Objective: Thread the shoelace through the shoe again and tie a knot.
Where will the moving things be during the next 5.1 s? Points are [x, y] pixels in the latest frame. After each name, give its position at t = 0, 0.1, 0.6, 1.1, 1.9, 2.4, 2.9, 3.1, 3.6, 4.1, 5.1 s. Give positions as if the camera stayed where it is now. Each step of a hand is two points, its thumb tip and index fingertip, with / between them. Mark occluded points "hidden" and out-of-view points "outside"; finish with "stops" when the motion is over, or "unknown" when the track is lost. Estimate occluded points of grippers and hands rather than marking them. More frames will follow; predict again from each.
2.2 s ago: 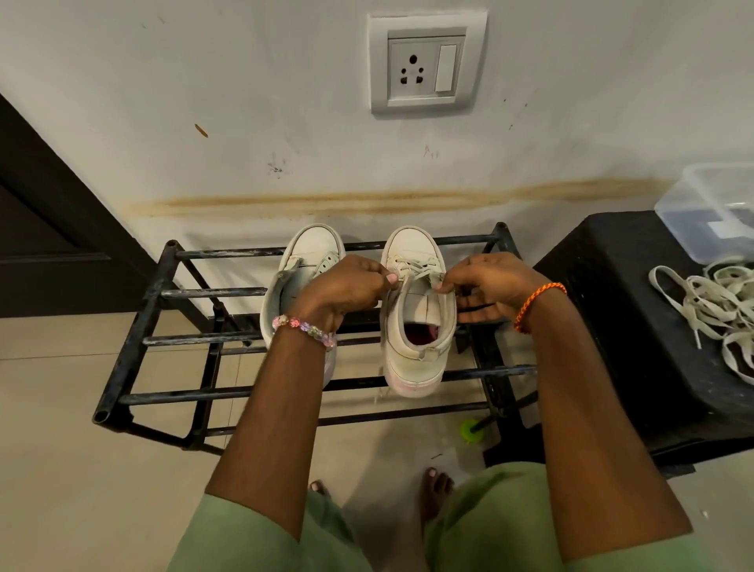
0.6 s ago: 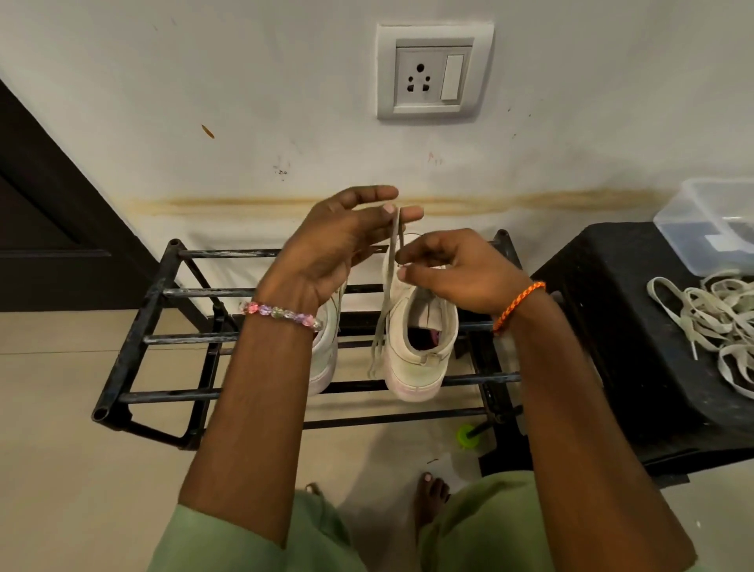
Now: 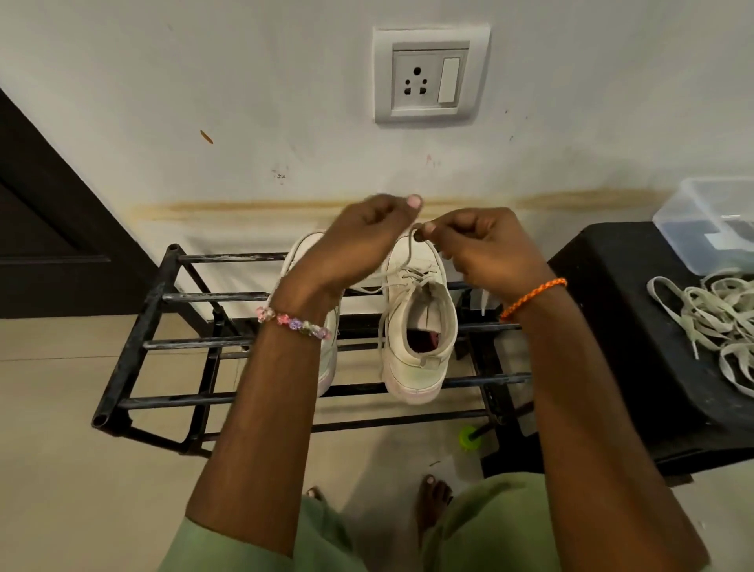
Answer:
white shoelace: [408, 257] [415, 264] [401, 237] [408, 270] [408, 275] [384, 257] [403, 274] [403, 231] [383, 230] [441, 252] [437, 282]
left hand: [417, 199]/[416, 211] [434, 225]/[435, 257] [385, 218]/[369, 189] [376, 247]/[390, 247] [393, 269]/[385, 273] [343, 214]/[346, 197] [427, 222]/[431, 257] [361, 210]/[371, 236] [309, 212]/[318, 224] [438, 240]/[439, 254] [433, 276]/[429, 275]
right hand: [425, 222]/[419, 236] [425, 224]/[433, 245] [448, 245]/[436, 241] [444, 248]/[446, 253] [435, 258]/[434, 261] [420, 212]/[405, 221] [421, 232]/[424, 250] [442, 240]/[437, 244] [451, 252]/[451, 246] [445, 242]/[453, 244] [459, 293]/[455, 293]

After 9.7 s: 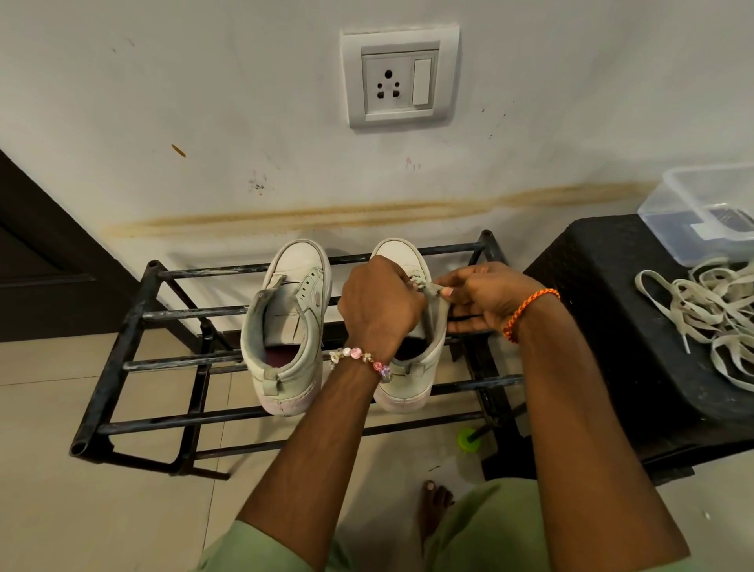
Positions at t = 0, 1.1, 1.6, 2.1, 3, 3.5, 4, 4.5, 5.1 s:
white shoelace: [424, 285] [426, 286] [432, 266] [424, 285] [421, 285] [432, 268] [452, 302] [442, 304] [398, 291]
left hand: [413, 283]/[409, 280] [423, 283]/[421, 283] [405, 301]/[390, 289] [406, 297]/[399, 305] [408, 298]/[400, 308] [410, 297]/[401, 308] [384, 297]/[376, 285] [406, 299]/[400, 295] [386, 303]/[381, 303]
right hand: [444, 295]/[427, 292] [437, 289]/[433, 290] [461, 231]/[455, 231] [433, 261]/[427, 267] [427, 255]/[439, 279] [436, 226]/[443, 256] [476, 236]/[466, 258] [457, 248]/[444, 252] [397, 290]/[403, 287]

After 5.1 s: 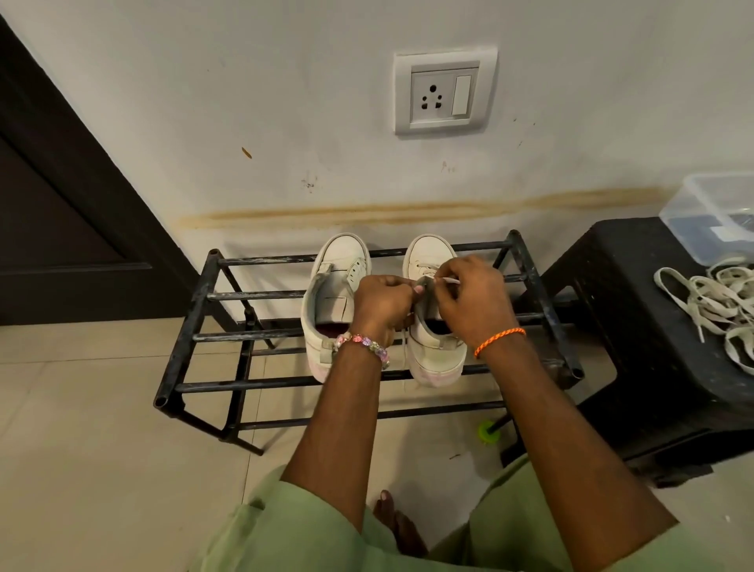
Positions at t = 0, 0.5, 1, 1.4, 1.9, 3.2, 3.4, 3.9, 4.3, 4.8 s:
white shoelace: [436, 278] [437, 286] [435, 282] [430, 282] [434, 227] [442, 280] [433, 278] [420, 290] [430, 274] [414, 273]
left hand: [424, 289]/[421, 289] [426, 290]/[426, 288] [418, 282]/[429, 282] [407, 291]/[415, 296] [392, 169]/[406, 152] [438, 272]/[412, 267] [424, 281]/[413, 299] [418, 294]/[420, 308] [415, 284]/[415, 284] [431, 220]/[448, 204]
right hand: [435, 278]/[439, 275] [435, 279]/[437, 275] [435, 280]/[436, 272] [449, 301]/[468, 251] [455, 308]/[483, 267] [453, 299]/[470, 293] [455, 289]/[467, 288] [456, 287]/[466, 279] [454, 290]/[463, 289] [431, 259]/[427, 252]

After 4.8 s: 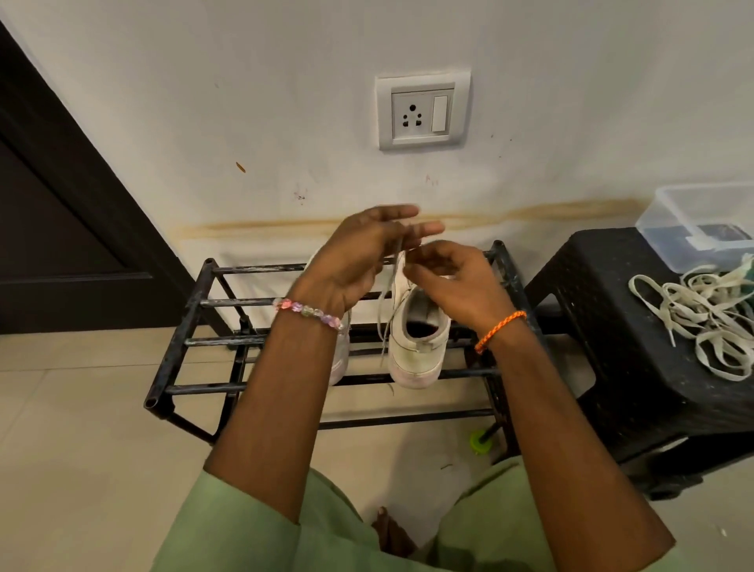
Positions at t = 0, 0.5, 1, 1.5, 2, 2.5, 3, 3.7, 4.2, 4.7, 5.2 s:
white shoelace: [391, 277] [380, 279] [441, 259] [423, 269] [428, 280] [433, 281] [436, 281] [446, 272] [437, 284] [455, 241] [442, 281]
left hand: [406, 227]/[421, 212] [316, 258]/[312, 249] [451, 251]/[440, 282] [418, 253]/[421, 254] [422, 280]/[423, 277] [430, 282]/[429, 281] [434, 280]/[432, 277] [426, 295]/[390, 266] [425, 293]/[377, 264] stops
right hand: [407, 264]/[404, 257] [461, 260]/[457, 273] [437, 261]/[436, 260] [433, 263]/[433, 256] [432, 287]/[434, 283] [448, 288]/[439, 287] [444, 283]/[436, 285] [474, 192]/[464, 200] [448, 288]/[440, 290] [487, 186]/[481, 187] [438, 259]/[444, 283]

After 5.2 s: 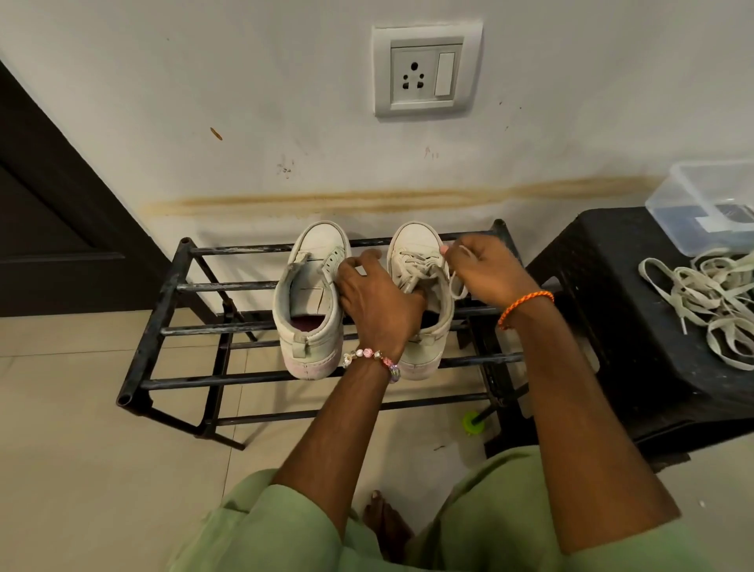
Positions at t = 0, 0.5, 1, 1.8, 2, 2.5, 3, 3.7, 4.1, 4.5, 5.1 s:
white shoelace: [445, 267] [448, 278] [424, 265] [413, 267] [412, 267] [467, 116] [551, 45] [514, 26] [492, 34] [477, 59] [497, 23]
left hand: [426, 284]/[377, 252] [426, 278]/[403, 277] [410, 268]/[411, 283] [400, 274]/[399, 280] [396, 263]/[400, 277] outside outside outside outside outside outside
right hand: [441, 242]/[448, 269] [459, 276]/[475, 287] [437, 259]/[445, 267] [445, 263]/[451, 272] [438, 267]/[445, 290] outside outside outside outside outside outside

